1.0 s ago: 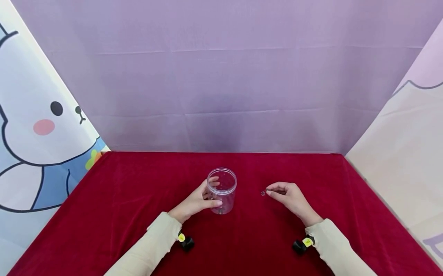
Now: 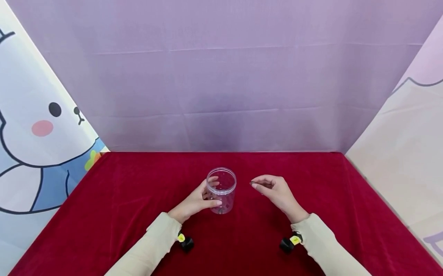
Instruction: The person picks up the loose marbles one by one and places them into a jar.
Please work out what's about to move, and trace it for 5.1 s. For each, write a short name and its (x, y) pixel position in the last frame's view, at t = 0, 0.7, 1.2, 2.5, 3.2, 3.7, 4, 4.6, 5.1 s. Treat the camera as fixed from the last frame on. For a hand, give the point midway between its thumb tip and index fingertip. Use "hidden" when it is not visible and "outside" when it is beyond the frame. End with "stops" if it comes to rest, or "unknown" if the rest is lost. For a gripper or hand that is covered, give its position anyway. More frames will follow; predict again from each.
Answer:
small glass marble: (251, 182) (242, 177) (238, 173) (221, 210) stops
right hand: (251, 185) (242, 177) (238, 174) (232, 176) (239, 179) (250, 182) (255, 184) (260, 185) (259, 189)

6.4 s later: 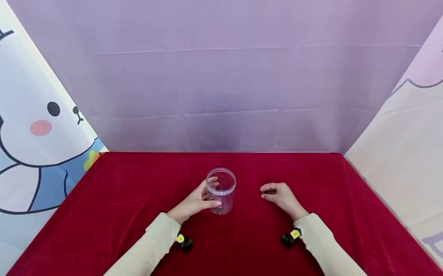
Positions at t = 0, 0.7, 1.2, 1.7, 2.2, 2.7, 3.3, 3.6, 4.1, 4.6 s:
small glass marble: (262, 192) (262, 193) (262, 191) (261, 189) (259, 188) (255, 185) (249, 183) (246, 183) (243, 181) (239, 175)
right hand: (259, 194) (260, 194) (259, 193) (259, 191) (257, 190) (253, 187) (247, 185) (244, 185) (241, 182) (237, 176)

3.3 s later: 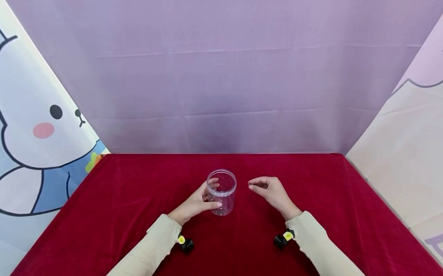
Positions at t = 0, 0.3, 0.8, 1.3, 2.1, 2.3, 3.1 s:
small glass marble: (249, 184) (247, 184) (243, 182) (239, 176) (233, 175) (228, 189) hidden
right hand: (248, 186) (245, 186) (241, 183) (237, 177) (231, 176) stops

